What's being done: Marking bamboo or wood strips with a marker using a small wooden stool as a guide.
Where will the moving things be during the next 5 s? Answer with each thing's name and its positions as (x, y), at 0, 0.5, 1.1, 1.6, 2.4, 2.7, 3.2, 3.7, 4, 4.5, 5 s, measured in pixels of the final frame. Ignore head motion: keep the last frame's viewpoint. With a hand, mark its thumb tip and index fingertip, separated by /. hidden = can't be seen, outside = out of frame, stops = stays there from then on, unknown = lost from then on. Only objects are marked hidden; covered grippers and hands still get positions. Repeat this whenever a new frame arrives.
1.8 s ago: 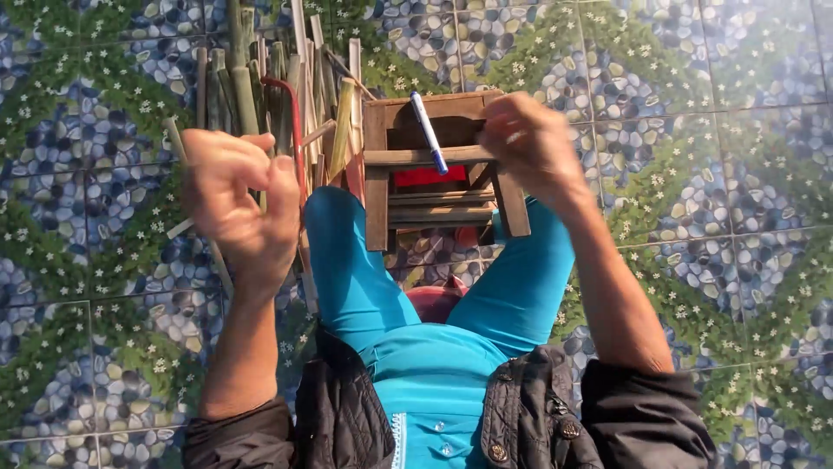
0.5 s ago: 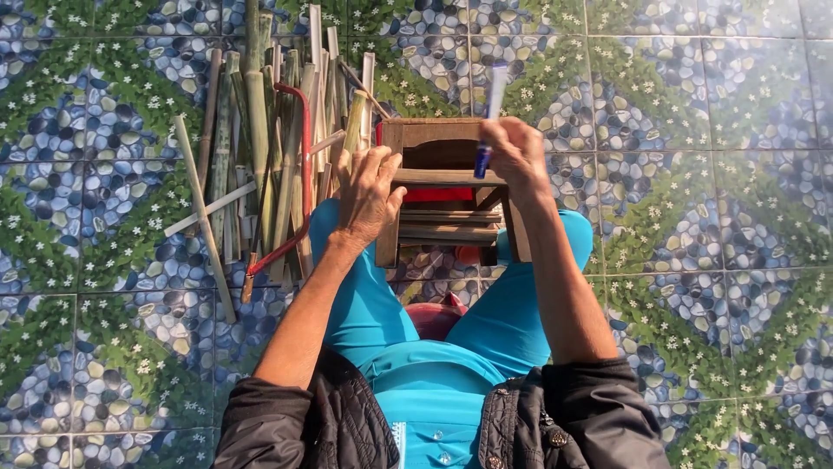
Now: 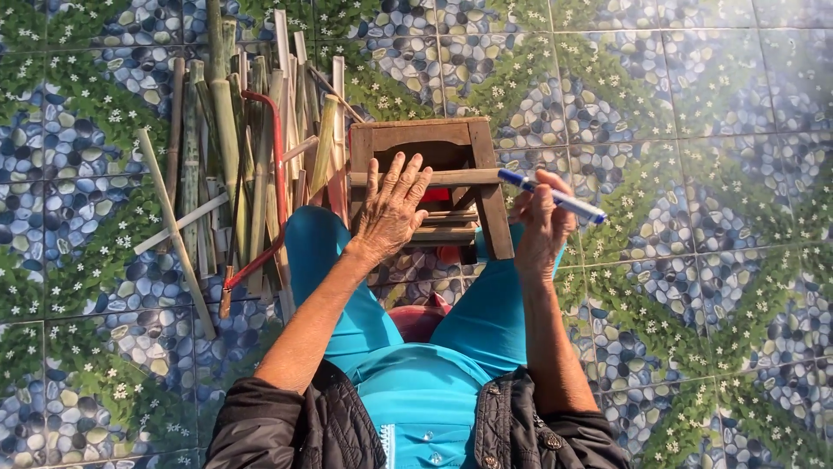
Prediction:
blue and white marker: (556, 198) (535, 206) (558, 213) (510, 272) (503, 266) (504, 271) (511, 285) (512, 287) (503, 285) (513, 284) (622, 257)
blue marker cap: (512, 177) (497, 186) (515, 196) (462, 266) (454, 269) (456, 274) (460, 293) (462, 299) (452, 293) (461, 297) (373, 269)
left hand: (423, 213)/(430, 170) (414, 211)/(428, 173) (414, 210)/(430, 167) (466, 278)/(462, 258) (457, 278)/(454, 263) (461, 282)/(456, 269) (461, 291)/(461, 311) (457, 306)/(453, 306) (447, 282)/(453, 311) (459, 303)/(462, 295) (368, 280)/(373, 268)
right hand: (544, 186)/(538, 176) (517, 197)/(519, 188) (544, 202)/(540, 195) (483, 267)/(481, 255) (499, 264)/(491, 257) (497, 264)/(490, 262) (494, 286)/(492, 279) (501, 285)/(497, 280) (493, 283)/(489, 277) (505, 279)/(499, 276) (635, 256)/(624, 249)

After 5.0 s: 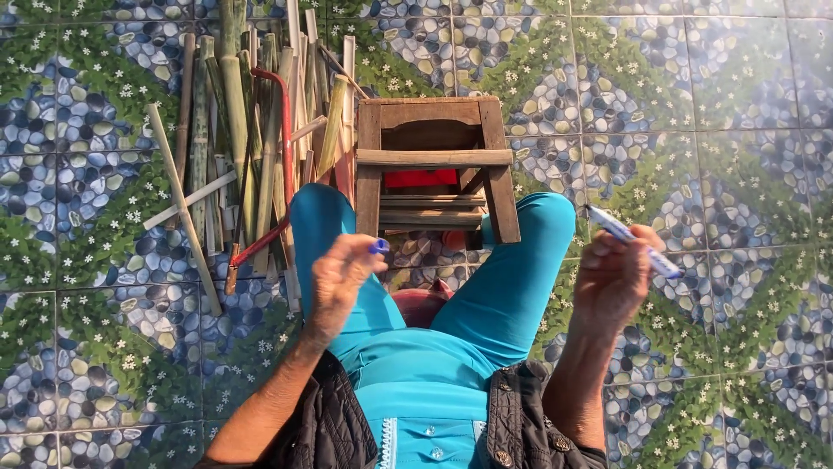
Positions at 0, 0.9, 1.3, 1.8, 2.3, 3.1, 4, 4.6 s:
blue and white marker: (634, 241) (589, 240) (587, 240) (567, 208) (539, 207) (548, 206) (535, 184) (556, 182)
left hand: (373, 256)/(379, 245) (286, 325)/(270, 326) (258, 278)/(243, 270) (371, 181)/(364, 152) (384, 174)/(389, 152) (384, 172)/(390, 154) (398, 172)/(394, 145) (455, 175)/(472, 145)
right hand: (648, 241)/(637, 233) (600, 237)/(593, 231) (597, 237)/(591, 231) (576, 206)/(570, 198) (539, 203)/(539, 196) (545, 203)/(549, 192) (531, 177)/(533, 171) (550, 178)/(560, 163)

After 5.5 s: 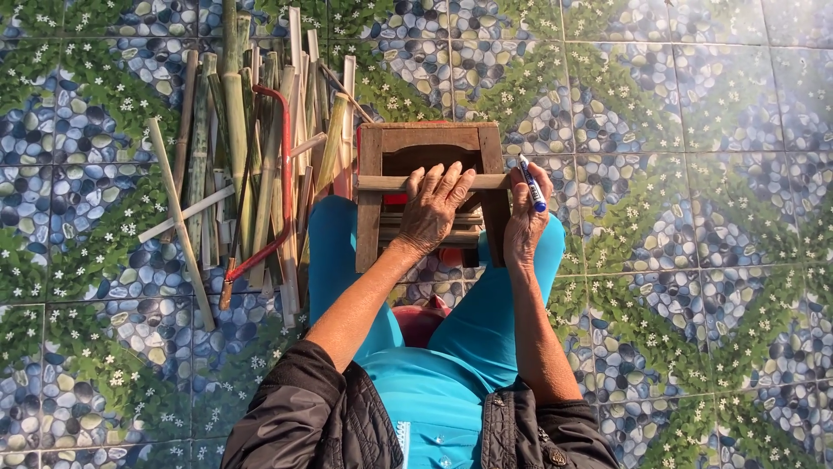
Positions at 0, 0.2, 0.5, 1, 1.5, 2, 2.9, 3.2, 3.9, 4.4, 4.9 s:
blue and white marker: (532, 184) (533, 186) (535, 188) (543, 192) (528, 225) (525, 220) (525, 208) stops
right hand: (523, 184)/(531, 165) (526, 186)/(533, 168) (529, 188)/(533, 172) (537, 192)/(544, 176) (516, 217)/(524, 209) (511, 214)/(522, 204) (508, 203)/(514, 198) stops

